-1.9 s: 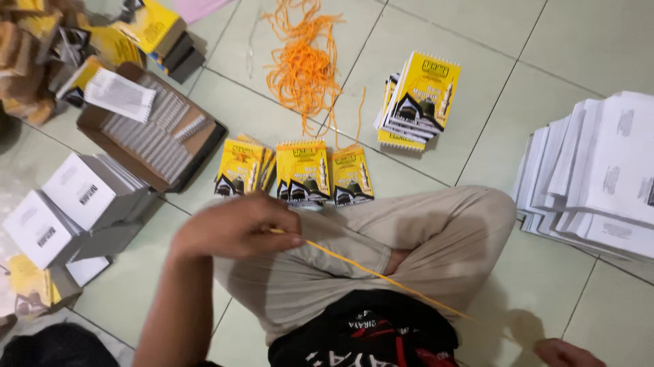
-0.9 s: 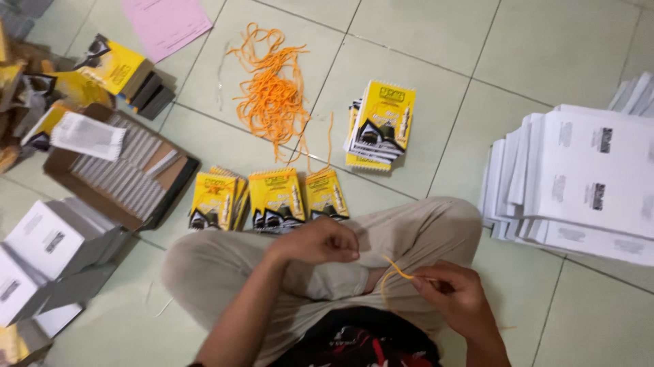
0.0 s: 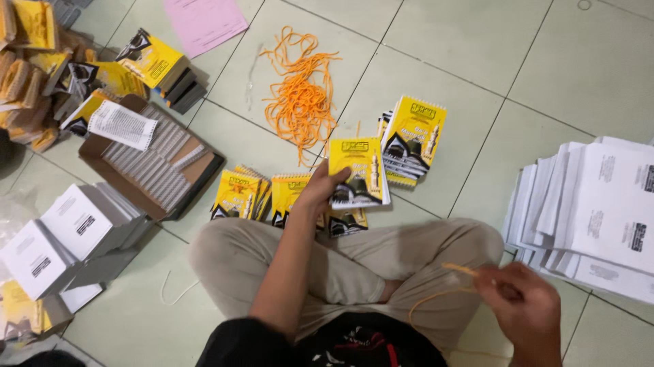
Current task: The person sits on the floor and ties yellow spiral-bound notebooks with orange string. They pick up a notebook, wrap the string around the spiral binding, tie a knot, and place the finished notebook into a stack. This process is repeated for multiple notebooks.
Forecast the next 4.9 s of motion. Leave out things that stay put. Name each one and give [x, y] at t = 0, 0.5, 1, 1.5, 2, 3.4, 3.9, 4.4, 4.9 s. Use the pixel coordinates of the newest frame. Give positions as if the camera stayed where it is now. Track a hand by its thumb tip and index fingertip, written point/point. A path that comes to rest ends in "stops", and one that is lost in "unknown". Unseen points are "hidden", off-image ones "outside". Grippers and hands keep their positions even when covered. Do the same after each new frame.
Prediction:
yellow spiral notebook: [358, 173] [331, 257] [340, 278] [339, 279] [343, 272] [373, 216] [353, 193] [358, 205] [358, 227]
orange string: [455, 285] [413, 258] [388, 270] [365, 271] [385, 255] [371, 209] [326, 241] [324, 241] [404, 272]
left hand: [352, 175]/[350, 164] [328, 264]/[341, 223] [332, 291]/[350, 245] [328, 295]/[347, 244] [339, 289]/[344, 234] [346, 208]/[366, 213] [269, 330]/[286, 345] [302, 333]/[315, 345] [367, 277]/[361, 286]
right hand: [481, 282]/[483, 277] [428, 266]/[441, 243] [396, 280]/[405, 257] [368, 274]/[370, 265] [368, 273]/[379, 235] [368, 225]/[378, 211] [371, 206]/[371, 197] [359, 247]/[365, 224] [438, 307]/[452, 317]

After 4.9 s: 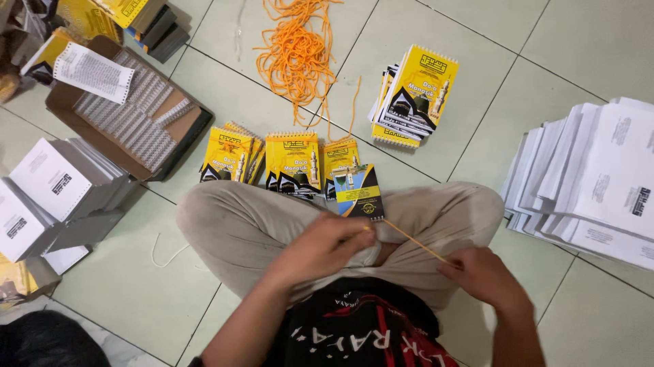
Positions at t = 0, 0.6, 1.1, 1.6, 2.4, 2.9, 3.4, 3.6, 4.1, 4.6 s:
orange string: [409, 238] [469, 270] [452, 239] [399, 191] [366, 211] [373, 213] [378, 224] [383, 243] [393, 219] [382, 224]
left hand: [377, 242]/[370, 252] [368, 217]/[352, 231] [355, 219]/[365, 235] [366, 205]/[368, 197] [357, 196]/[362, 190] [365, 204]/[369, 204] [383, 254]/[383, 260] [383, 259]/[383, 261] [383, 231]/[392, 227] [398, 236]/[402, 226]
right hand: [439, 272]/[451, 281] [595, 358]/[624, 344] [479, 259]/[469, 242] [404, 222]/[409, 208] [378, 239]/[374, 240] [381, 241]/[377, 241] [394, 253]/[384, 242] [394, 254]/[389, 245] [414, 217]/[415, 217] [406, 223]/[398, 221]

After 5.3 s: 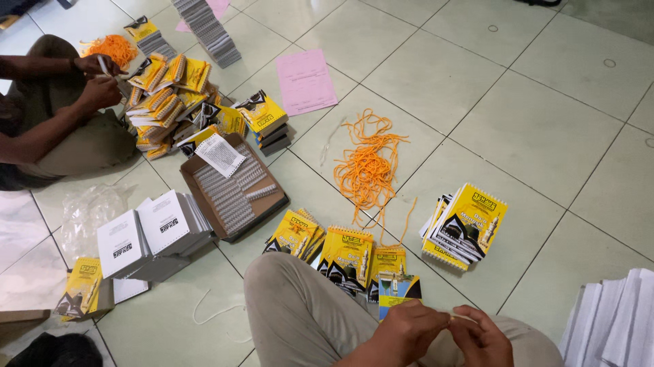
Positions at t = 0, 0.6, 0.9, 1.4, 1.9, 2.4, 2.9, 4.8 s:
yellow spiral notebook: [400, 296] [400, 296] [400, 296] [400, 296] [400, 296] [400, 296] [400, 296] [404, 316]
orange string: [458, 317] [436, 317] [435, 315] [434, 312] [423, 311] [434, 315] [441, 320] hidden
left hand: [446, 327]/[448, 330] [434, 318]/[434, 324] [434, 319]/[435, 323] [430, 319]/[435, 317] [437, 320]/[430, 315] [427, 323]/[439, 317] [438, 323]/[442, 327] [384, 316]/[391, 310]
right hand: [453, 328]/[455, 318] [438, 329]/[439, 317] [438, 327]/[437, 322] [439, 324]/[439, 319] [439, 319]/[438, 316] [450, 320]/[447, 321] [452, 325]/[449, 326] unknown

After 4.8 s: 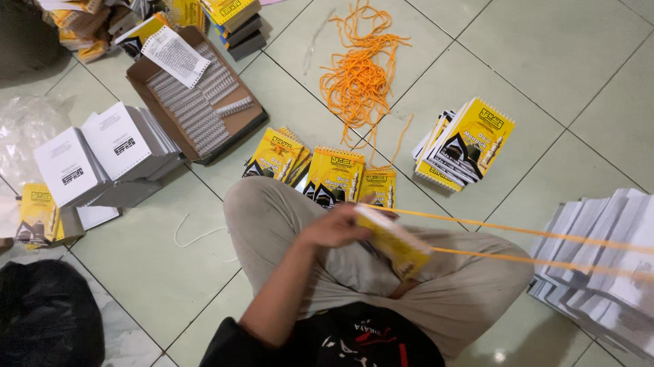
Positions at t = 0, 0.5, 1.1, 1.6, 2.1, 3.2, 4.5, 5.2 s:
yellow spiral notebook: [393, 241] [260, 114] [429, 219] [485, 235] [427, 226] [456, 290] [473, 286] [482, 282]
orange string: hidden hidden [409, 218] [482, 228] [437, 184] [480, 274] hidden [487, 276]
left hand: [372, 241]/[380, 235] [245, 102]/[245, 83] [343, 205]/[347, 213] [458, 218]/[473, 194] [432, 202]/[441, 193] [487, 267]/[487, 263] [476, 278]/[486, 268] [478, 278]/[487, 272]

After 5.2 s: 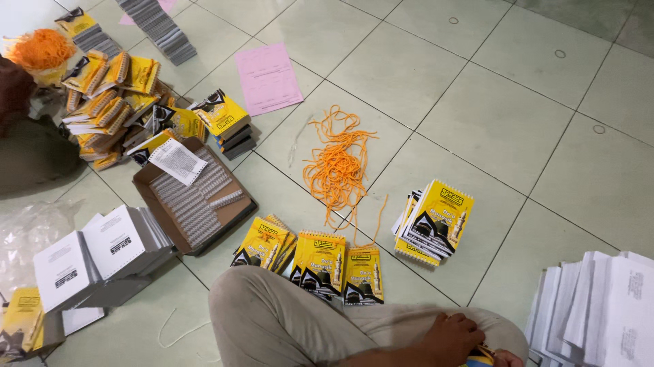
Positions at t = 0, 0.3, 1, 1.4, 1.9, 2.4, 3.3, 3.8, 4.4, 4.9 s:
yellow spiral notebook: [478, 359] [478, 361] [484, 366] outside outside outside [444, 366] [386, 321] [370, 276] [363, 278]
orange string: [484, 352] [482, 353] [492, 355] [490, 351] [485, 362] [477, 356] [463, 345] [393, 300] [371, 253] [364, 251]
left hand: [473, 354]/[482, 347] [473, 362]/[480, 347] [482, 365]/[482, 345] [490, 355]/[480, 340] [491, 358]/[480, 343] [488, 366]/[485, 354] [444, 337]/[446, 330] [407, 299]/[415, 299] [284, 261]/[284, 252] [277, 261]/[277, 251]
right hand: [489, 343]/[490, 341] [491, 344]/[494, 346] [483, 360]/[490, 354] [499, 352]/[497, 348] outside/[491, 354] outside/[487, 364] [487, 366]/[496, 366] [409, 348]/[400, 329] [376, 305]/[383, 299] [361, 282]/[379, 276]

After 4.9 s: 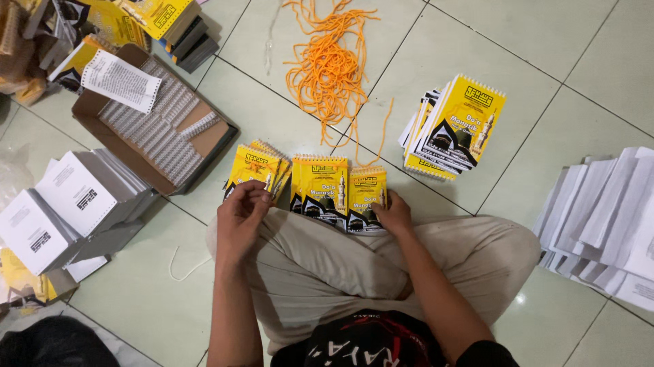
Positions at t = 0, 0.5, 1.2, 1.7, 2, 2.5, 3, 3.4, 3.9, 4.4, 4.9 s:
yellow spiral notebook: [464, 119] [464, 119] [464, 119] [464, 119] [464, 119] [464, 119] [470, 118] [427, 134] [422, 212] [430, 264] [431, 272]
orange string: [382, 134] [383, 135] [365, 162] [358, 253] [392, 306] [452, 325] [505, 299] [533, 309] [641, 267] [612, 290] [588, 269]
left hand: [268, 203]/[266, 191] [275, 207]/[272, 196] [316, 216]/[299, 174] [314, 239]/[284, 233] [302, 238]/[286, 238] [455, 279]/[455, 283] [477, 130]/[442, 105] [419, 139]/[412, 127] [422, 207]/[431, 185] [420, 264]/[442, 220] [420, 273]/[446, 228]
right hand: [366, 205]/[384, 194] [353, 167]/[368, 158] [380, 184]/[377, 192] [524, 344]/[527, 328] unknown

